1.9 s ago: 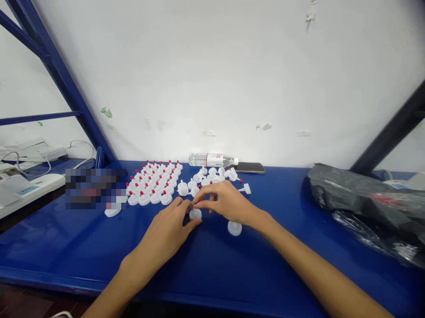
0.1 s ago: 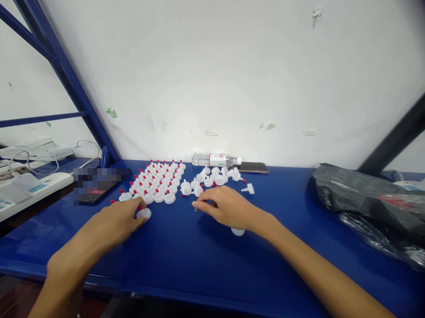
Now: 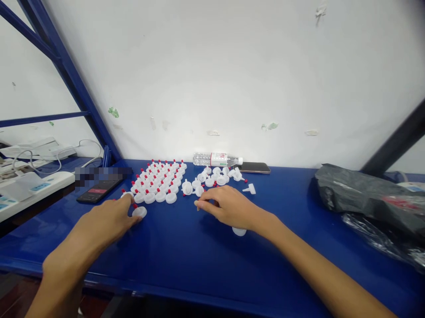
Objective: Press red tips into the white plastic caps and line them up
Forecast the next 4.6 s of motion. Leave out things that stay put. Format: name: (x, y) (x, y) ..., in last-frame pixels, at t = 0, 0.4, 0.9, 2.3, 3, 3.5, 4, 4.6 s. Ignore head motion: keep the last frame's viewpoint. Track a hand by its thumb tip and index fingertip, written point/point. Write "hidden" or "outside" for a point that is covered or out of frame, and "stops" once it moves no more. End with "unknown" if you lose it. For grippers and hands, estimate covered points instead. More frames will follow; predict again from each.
white plastic nozzle cap: (139, 213) (140, 211) (136, 205) stops
white plastic nozzle cap: (239, 231) (239, 231) (239, 231) (220, 226) (216, 230) (213, 231) (167, 218) (149, 206)
small red tip: hidden hidden (199, 200) hidden (216, 221) (218, 221) (181, 209) (146, 199)
left hand: (136, 213)/(132, 211) (136, 235)/(148, 221) (149, 219)/(149, 223) (198, 213)/(201, 215) (213, 221)/(220, 220) (214, 224)/(221, 227) (167, 211)/(168, 213) (149, 197)/(147, 198)
right hand: (197, 204)/(200, 213) (197, 205)/(201, 214) (210, 193)/(209, 194) (220, 230)/(217, 225) (213, 238)/(217, 229) (219, 246)/(210, 228) (218, 243)/(205, 223) (217, 199)/(217, 201)

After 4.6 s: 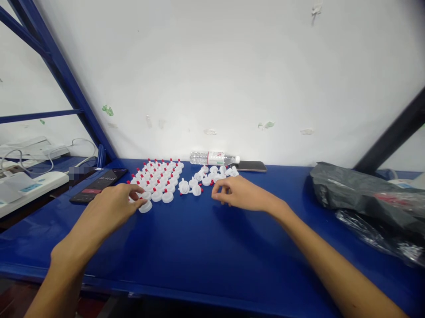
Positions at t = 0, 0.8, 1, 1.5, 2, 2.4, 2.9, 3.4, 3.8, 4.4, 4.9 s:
white plastic nozzle cap: (197, 190) (195, 196) (193, 199) (195, 210) (194, 213) (196, 214) (196, 215) (196, 216) (195, 215) (159, 204) (155, 204)
small red tip: hidden hidden hidden (200, 195) (199, 196) (198, 197) (191, 206) (193, 206) (194, 207) (170, 202) (152, 197)
left hand: (145, 196)/(143, 197) (194, 204)/(192, 196) (195, 202)/(194, 203) (192, 215)/(196, 212) (194, 213)/(191, 207) (196, 212)/(194, 213) (196, 213)/(193, 211) (195, 210)/(199, 203) (195, 209)/(196, 211) (158, 198)/(156, 203) (159, 199)/(153, 202)
right hand: (213, 198)/(213, 200) (197, 204)/(199, 193) (195, 210)/(195, 196) (215, 191)/(215, 187) (200, 204)/(199, 203) (199, 198)/(201, 199) (195, 206)/(197, 208) (195, 206)/(197, 210) (195, 205)/(200, 212) (201, 199)/(209, 206) (209, 194)/(204, 180)

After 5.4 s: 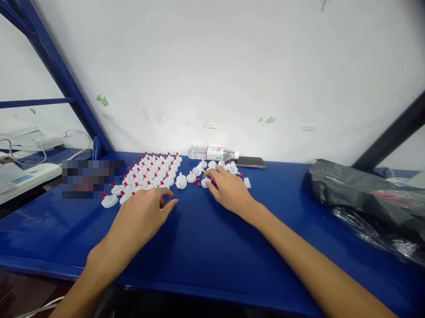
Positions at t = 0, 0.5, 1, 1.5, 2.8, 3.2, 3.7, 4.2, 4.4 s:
white plastic nozzle cap: (206, 182) (203, 195) (199, 195) (198, 194) (193, 212) (194, 213) (194, 213) (183, 204) (170, 201)
small red tip: (199, 185) (199, 185) hidden hidden (196, 202) (196, 204) (195, 204) (175, 196) (167, 193)
left hand: (176, 200)/(173, 198) (197, 212)/(197, 197) (199, 212)/(201, 195) (197, 210)/(202, 198) (193, 203)/(198, 202) (193, 204)/(199, 204) (192, 204)/(197, 205) (180, 199)/(183, 200) (168, 195)/(169, 195)
right hand: (208, 181)/(206, 177) (209, 181)/(203, 179) (205, 188)/(205, 188) (199, 184)/(199, 187) (193, 203)/(196, 209) (194, 204)/(192, 212) (195, 204)/(192, 213) (198, 194)/(188, 193) (198, 197)/(189, 198)

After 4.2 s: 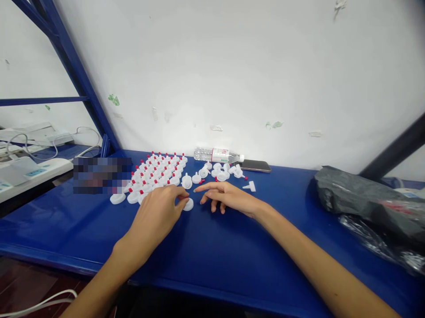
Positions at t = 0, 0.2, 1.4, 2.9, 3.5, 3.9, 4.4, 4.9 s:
white plastic nozzle cap: (188, 204) (176, 200) hidden (165, 196) stops
white plastic nozzle cap: (251, 186) (251, 186) (251, 186) (248, 191) (246, 192) (241, 190) (217, 199) (207, 210)
small red tip: (181, 196) (173, 192) hidden (164, 190) stops
left hand: (185, 198)/(188, 199) (174, 194)/(175, 194) (181, 190)/(180, 184) (190, 205)/(196, 195) (190, 203)/(197, 200) (190, 203)/(196, 204) (200, 200)/(203, 200) (203, 202)/(207, 202)
right hand: (204, 194)/(194, 194) (203, 197)/(194, 198) (275, 165)/(265, 158) (239, 193)/(246, 196) (238, 193)/(246, 195) (233, 202)/(238, 193) (212, 214)/(212, 202) (207, 224)/(201, 206)

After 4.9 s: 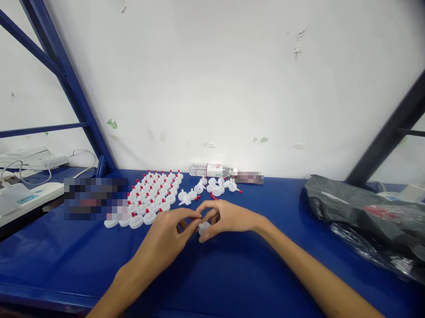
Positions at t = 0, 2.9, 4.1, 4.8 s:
white plastic nozzle cap: (203, 228) (100, 237) (98, 234) (98, 234)
white plastic nozzle cap: (216, 192) (217, 193) (205, 220) (211, 226)
left hand: (199, 220)/(203, 220) (100, 225)/(91, 228) (194, 227)/(198, 226) (197, 228)/(201, 229)
right hand: (203, 242)/(197, 223) (219, 197)/(215, 189) (209, 219)/(209, 219) (214, 227)/(219, 228)

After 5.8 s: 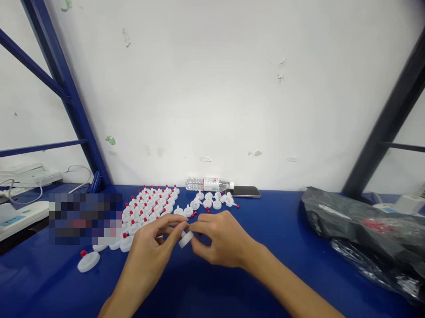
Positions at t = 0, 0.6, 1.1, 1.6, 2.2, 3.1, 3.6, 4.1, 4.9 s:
white plastic nozzle cap: (186, 238) (191, 230) (163, 238) (117, 255) (112, 258) (113, 258) (113, 258) (113, 258) hidden
white plastic nozzle cap: (182, 218) (182, 218) (182, 218) (182, 218) (182, 218) (183, 220) (191, 224) (191, 228) (186, 225)
small red tip: hidden hidden (162, 229) (113, 247) (108, 251) stops
small red tip: hidden (194, 243) (194, 243) (194, 243) (194, 243) (194, 243) (188, 235) (182, 228) (174, 226)
left hand: (187, 223)/(186, 222) (185, 223)/(183, 221) (164, 231)/(165, 230) (120, 248)/(115, 255) (112, 251)/(109, 255) (181, 256)/(187, 248) (188, 251)/(192, 255) (179, 231)/(183, 230) (176, 224)/(176, 224)
right hand: (195, 240)/(194, 240) (197, 230)/(190, 222) (196, 232)/(183, 215) (197, 231)/(185, 217) (199, 229)/(190, 219) (193, 234)/(180, 224) (194, 231)/(188, 225) (192, 234)/(186, 229) (188, 222)/(184, 217)

